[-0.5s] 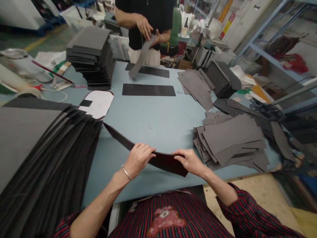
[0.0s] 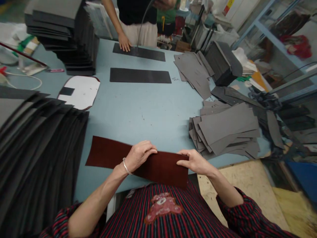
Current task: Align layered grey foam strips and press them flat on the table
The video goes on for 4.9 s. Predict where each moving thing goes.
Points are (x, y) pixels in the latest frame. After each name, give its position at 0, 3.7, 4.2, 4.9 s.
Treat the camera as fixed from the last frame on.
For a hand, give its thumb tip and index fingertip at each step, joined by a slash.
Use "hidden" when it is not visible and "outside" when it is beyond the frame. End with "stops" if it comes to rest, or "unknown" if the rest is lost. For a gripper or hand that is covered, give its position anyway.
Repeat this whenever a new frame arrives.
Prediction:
grey foam strip with brown leather backing: (139, 162) hidden hidden outside
black leather strip: (141, 75) (141, 143) (165, 153) (164, 155)
right hand: (177, 163)/(175, 160) (158, 147)/(157, 145) (205, 131)/(214, 126) (202, 132)/(210, 128)

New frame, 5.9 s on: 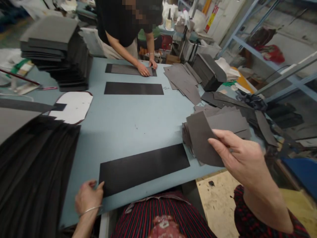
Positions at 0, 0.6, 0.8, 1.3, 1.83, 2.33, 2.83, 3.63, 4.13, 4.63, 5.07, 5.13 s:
black leather strip: (148, 167) (146, 161) stops
grey foam strip: (206, 138) (151, 158) (143, 165) (141, 168) (144, 163) (144, 164) (145, 163) (146, 163) (147, 162) stops
left hand: (105, 177)/(98, 179) (96, 166)/(113, 159) (113, 176)/(113, 169) (116, 174)/(111, 176) (118, 172)/(113, 173) (116, 174)/(112, 175) (120, 171)/(114, 172) (119, 171)/(116, 169) (119, 169)/(117, 169) (119, 169)/(118, 169) (116, 168)/(115, 174) (115, 168)/(114, 175)
right hand: (214, 141)/(211, 131) (192, 145)/(193, 144) (181, 156)/(182, 157) (178, 157)/(178, 152) (178, 154)/(178, 151) (178, 154)/(177, 151) (177, 154)/(177, 151) (176, 153)/(177, 150) stops

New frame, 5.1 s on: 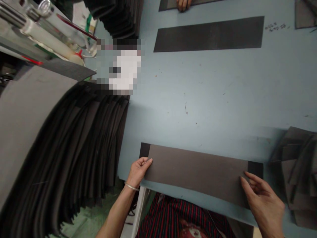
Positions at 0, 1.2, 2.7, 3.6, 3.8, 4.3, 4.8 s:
black leather strip: (194, 171) (194, 171) (194, 171) (165, 174) (159, 169) (155, 152) (155, 153)
grey foam strip: (194, 171) (192, 169) (188, 171) (171, 170) (163, 165) (158, 151) (157, 152)
left hand: (153, 160)/(152, 163) (151, 159)/(146, 161) (190, 155)/(189, 145) (142, 164)/(143, 166) (138, 155)/(139, 155) unknown
right hand: (242, 178)/(247, 172) (241, 176)/(243, 170) (213, 160)/(214, 153) (152, 143)/(151, 136) (151, 133)/(152, 129) (152, 131)/(152, 127) (146, 126)/(146, 119)

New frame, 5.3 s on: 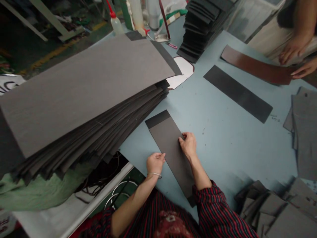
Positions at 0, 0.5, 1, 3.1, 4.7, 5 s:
black leather strip: (174, 153) (174, 152) (167, 144) (165, 145) stops
grey foam strip: (174, 153) (174, 152) (167, 144) (165, 145) stops
left hand: (165, 154)/(163, 156) (165, 159)/(164, 161) (173, 170)/(171, 171) (182, 151)/(188, 143) unknown
right hand: (180, 137)/(182, 134) (190, 149)/(191, 145) (194, 162)/(195, 158) unknown

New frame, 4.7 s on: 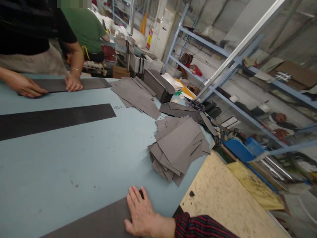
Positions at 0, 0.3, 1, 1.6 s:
black leather strip: (99, 225) (99, 225) outside outside
grey foam strip: (99, 225) (99, 225) outside outside
right hand: (123, 223)/(126, 196) outside/(94, 220) outside (141, 212)/(138, 211)

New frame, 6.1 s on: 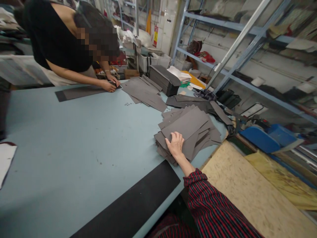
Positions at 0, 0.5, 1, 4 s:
grey foam strip with slit: (186, 126) (188, 130) (152, 145) (114, 217)
right hand: (167, 138)/(170, 134) (205, 115)/(203, 112) (177, 140)/(180, 131) (148, 172)/(148, 168)

